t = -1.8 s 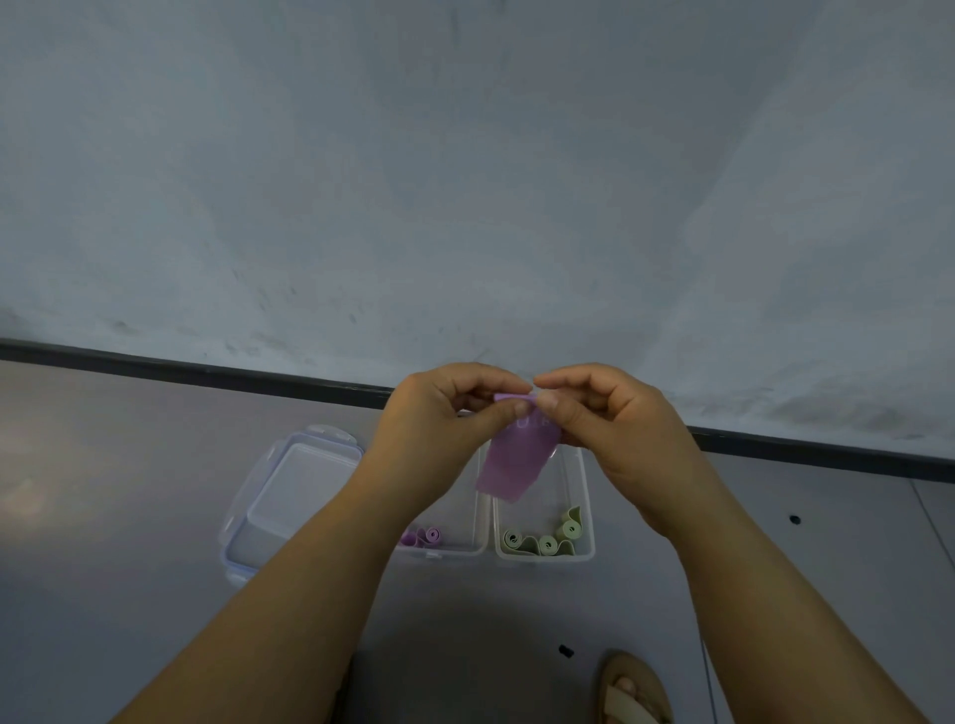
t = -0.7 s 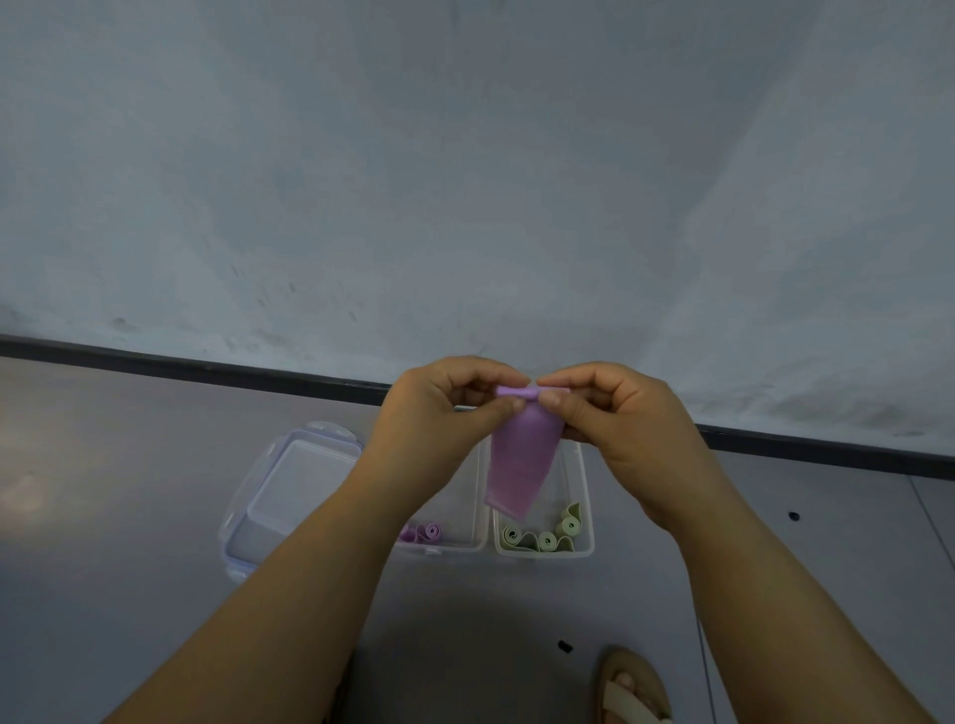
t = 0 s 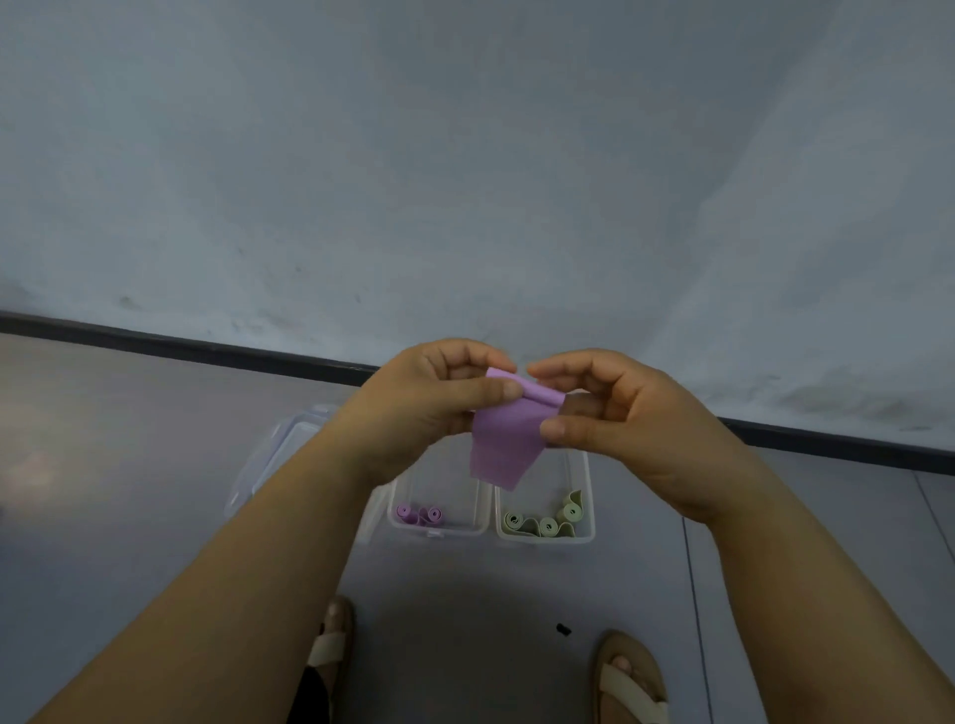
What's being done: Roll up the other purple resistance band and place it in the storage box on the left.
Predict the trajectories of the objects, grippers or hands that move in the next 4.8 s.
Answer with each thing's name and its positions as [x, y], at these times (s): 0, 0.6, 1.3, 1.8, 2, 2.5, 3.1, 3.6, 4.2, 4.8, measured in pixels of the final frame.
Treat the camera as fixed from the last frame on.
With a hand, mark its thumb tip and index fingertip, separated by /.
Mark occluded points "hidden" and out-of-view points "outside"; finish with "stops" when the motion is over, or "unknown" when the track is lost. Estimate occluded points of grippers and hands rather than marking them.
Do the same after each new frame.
purple resistance band: [512, 427] [511, 514] [507, 511] [512, 409] [516, 417] [520, 405] [528, 420] [507, 420] [520, 420] [524, 417]
left hand: [520, 392]/[523, 378] [544, 473]/[561, 475] [554, 467]/[560, 469] [519, 372]/[525, 364] [517, 371]/[524, 360] [517, 372]/[518, 351] [528, 378]/[529, 358] [520, 380]/[518, 354] [521, 378]/[522, 361] [527, 382]/[530, 367]
right hand: [552, 433]/[529, 371] [549, 553]/[497, 460] [551, 540]/[511, 444] [544, 374]/[536, 375] [544, 364]/[543, 353] [540, 371]/[547, 338] [543, 374]/[550, 352] [542, 366]/[530, 356] [537, 382]/[540, 355] [542, 379]/[551, 358]

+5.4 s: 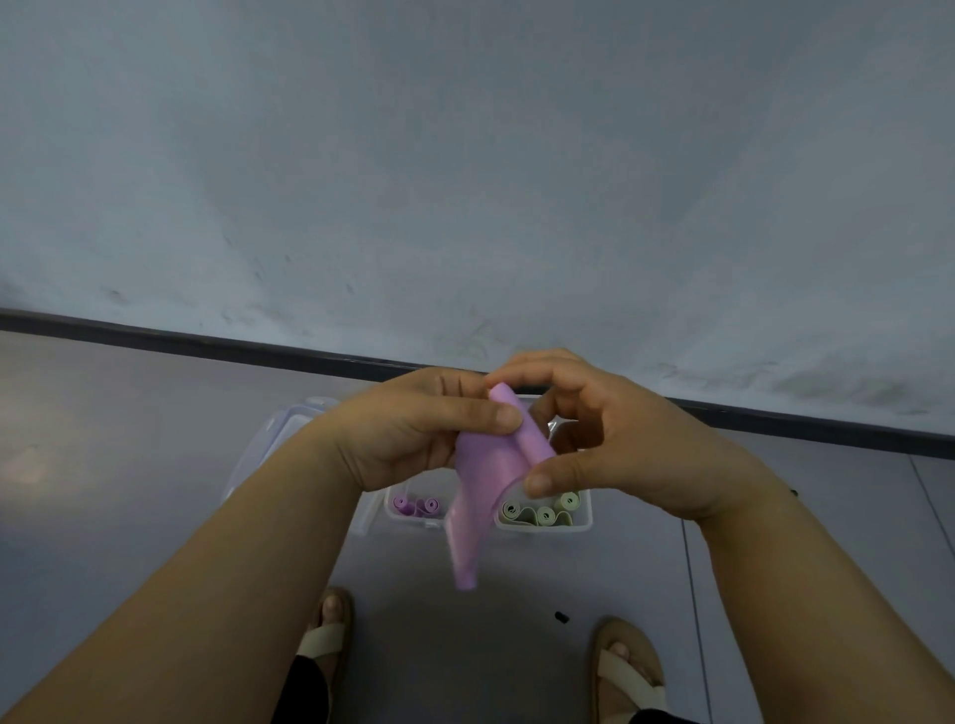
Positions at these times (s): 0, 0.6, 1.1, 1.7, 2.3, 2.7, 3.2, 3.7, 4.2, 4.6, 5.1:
purple resistance band: [492, 463] [514, 450] [499, 461] [503, 455] [488, 427] [507, 393] [513, 385] [524, 397] [513, 403] [519, 403] [509, 404]
left hand: [529, 420]/[542, 433] [534, 422]/[553, 431] [530, 441]/[542, 449] [531, 428]/[540, 438] [520, 377]/[533, 385] [509, 358]/[517, 345] [513, 352]/[511, 332] [521, 358]/[525, 339] [517, 370]/[516, 340] [523, 366]/[521, 339] [516, 373]/[515, 344]
right hand: [505, 491]/[474, 385] [516, 485]/[503, 381] [515, 505]/[489, 395] [507, 502]/[485, 385] [528, 413]/[514, 337] [515, 378]/[528, 357] [536, 364]/[528, 353] [537, 353]/[540, 338] [539, 351]/[530, 340] [535, 365]/[542, 341] [541, 357]/[531, 341]

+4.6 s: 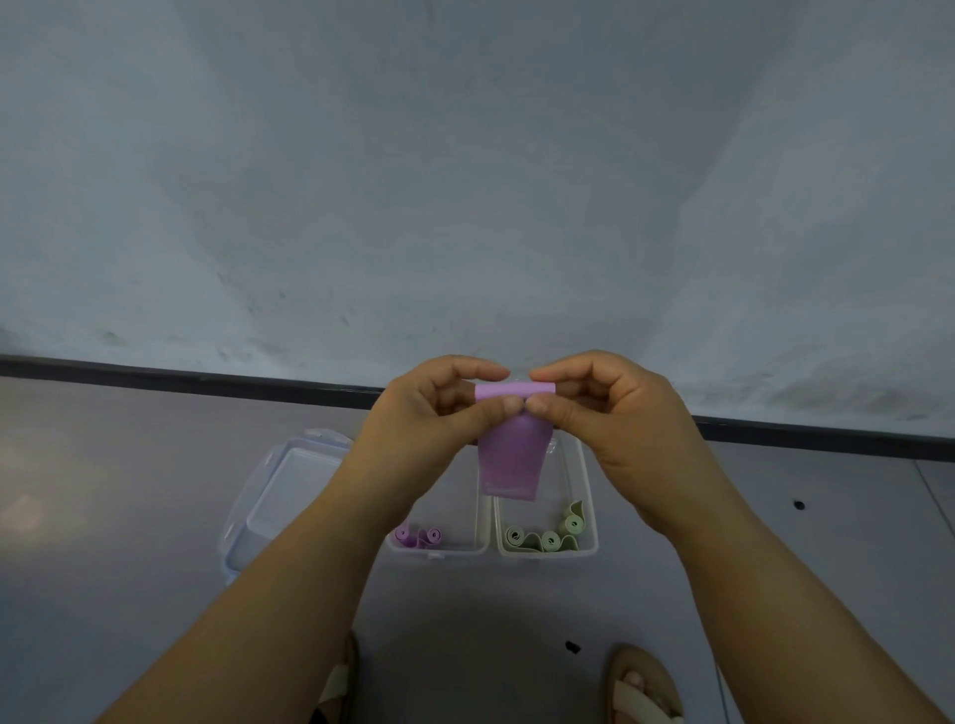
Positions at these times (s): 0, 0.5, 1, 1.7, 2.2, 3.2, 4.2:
purple resistance band: [513, 436] [504, 438] [506, 434] [501, 429] [486, 474] [483, 495] [505, 437]
left hand: [516, 400]/[513, 371] [508, 407]/[507, 377] [508, 400]/[516, 375] [495, 401]/[503, 372] [506, 438]/[521, 451] [515, 464]/[523, 476] [504, 400]/[517, 386]
right hand: [528, 397]/[533, 374] [532, 390]/[522, 373] [529, 402]/[537, 374] [525, 396]/[532, 371] [497, 505]/[482, 399] [493, 533]/[476, 425] [521, 390]/[516, 387]

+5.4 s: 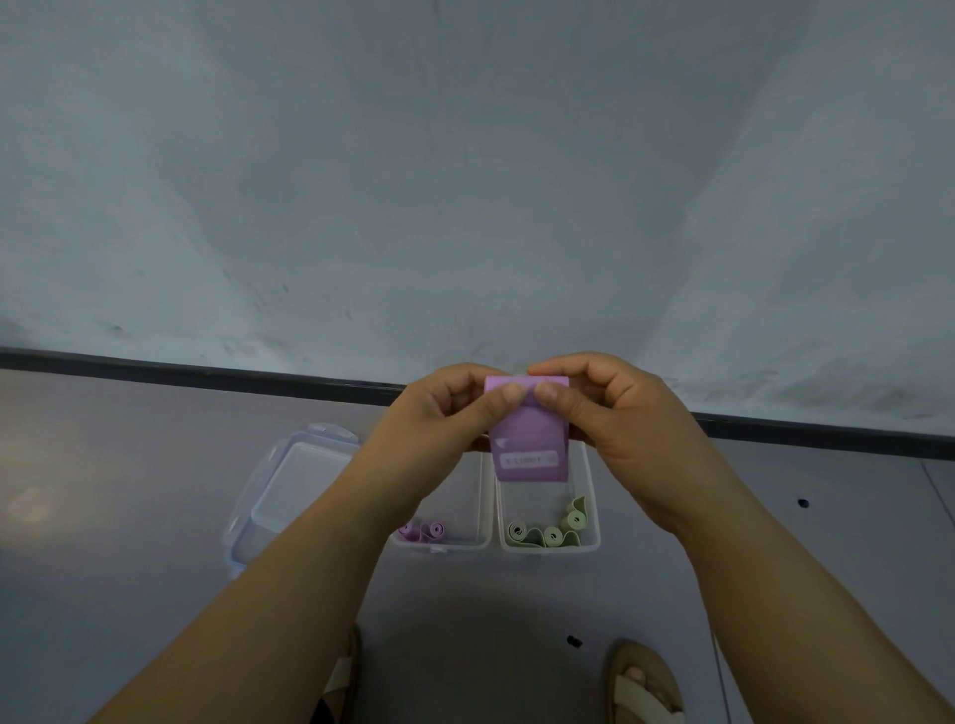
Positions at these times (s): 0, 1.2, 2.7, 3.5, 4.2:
purple resistance band: [528, 427] [536, 452] [505, 486] [519, 506] [511, 479]
left hand: [517, 389]/[528, 385] [529, 484]/[534, 467] [527, 453]/[534, 466] [541, 481]/[538, 479] [530, 464]/[544, 466]
right hand: [545, 383]/[530, 366] [573, 503]/[528, 390] [518, 532]/[498, 415] [518, 541]/[497, 459] [517, 528]/[492, 421]

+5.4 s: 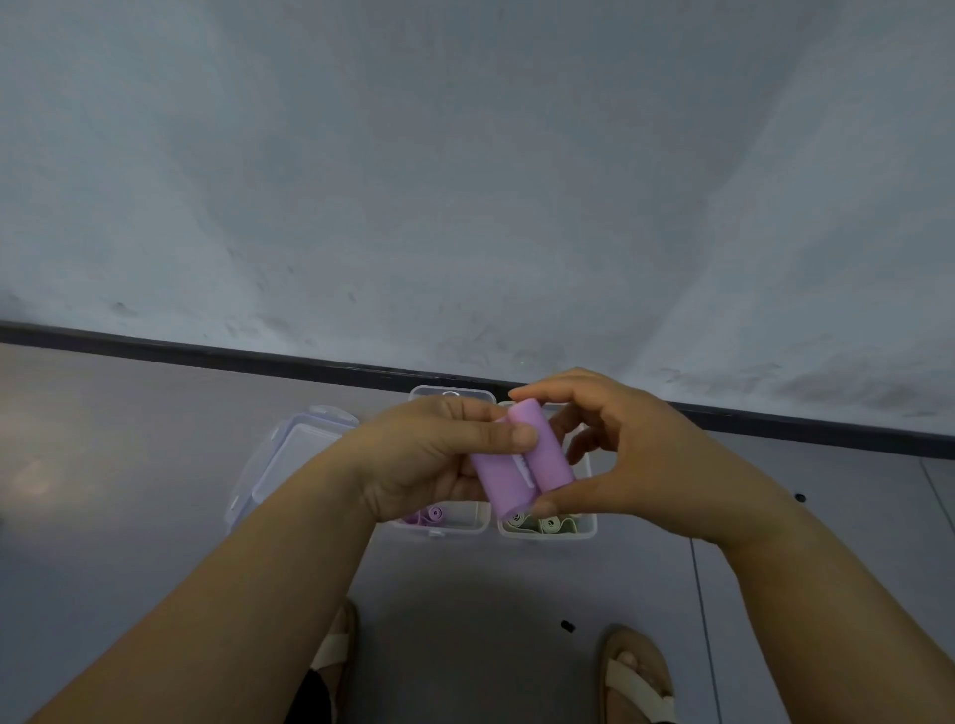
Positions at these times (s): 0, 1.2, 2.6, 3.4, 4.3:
purple resistance band: [525, 458] [539, 450] [553, 430] [540, 437] [536, 438]
left hand: [543, 441]/[546, 446] [532, 450]/[525, 430] [531, 428]/[547, 426] [545, 435]/[545, 418] [548, 444]/[545, 418]
right hand: [521, 507]/[509, 401] [532, 496]/[534, 421] [541, 483]/[532, 383] [519, 492]/[527, 398] [522, 451]/[537, 408]

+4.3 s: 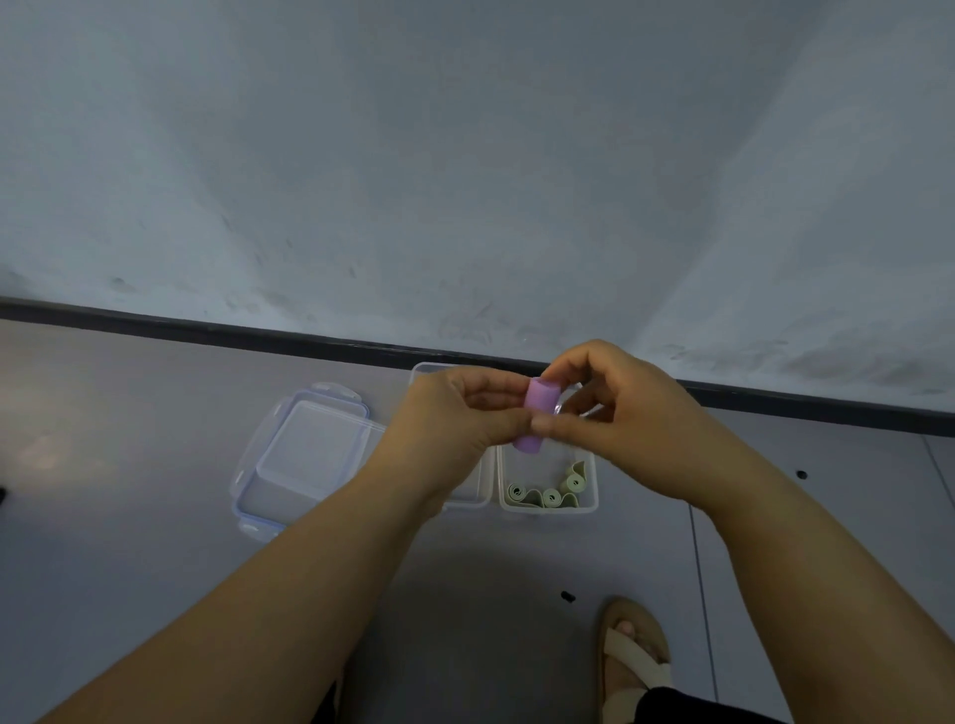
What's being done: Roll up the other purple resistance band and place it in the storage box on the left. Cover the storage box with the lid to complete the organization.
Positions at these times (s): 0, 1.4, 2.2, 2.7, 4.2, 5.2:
purple resistance band: [537, 409] [461, 475] [458, 490] [458, 489] hidden hidden
plain clear plastic lid: [325, 452] [325, 452] [325, 452] [325, 452] [272, 449] [400, 417]
left hand: [550, 416]/[547, 389] [393, 466]/[381, 463] [394, 475]/[394, 477] [394, 475]/[393, 478] [304, 495]/[297, 498] [391, 431]/[391, 419]
right hand: [523, 421]/[539, 378] [454, 477]/[469, 470] [459, 492]/[454, 491] [455, 488]/[454, 478] [358, 429]/[369, 406] [488, 424]/[484, 422]

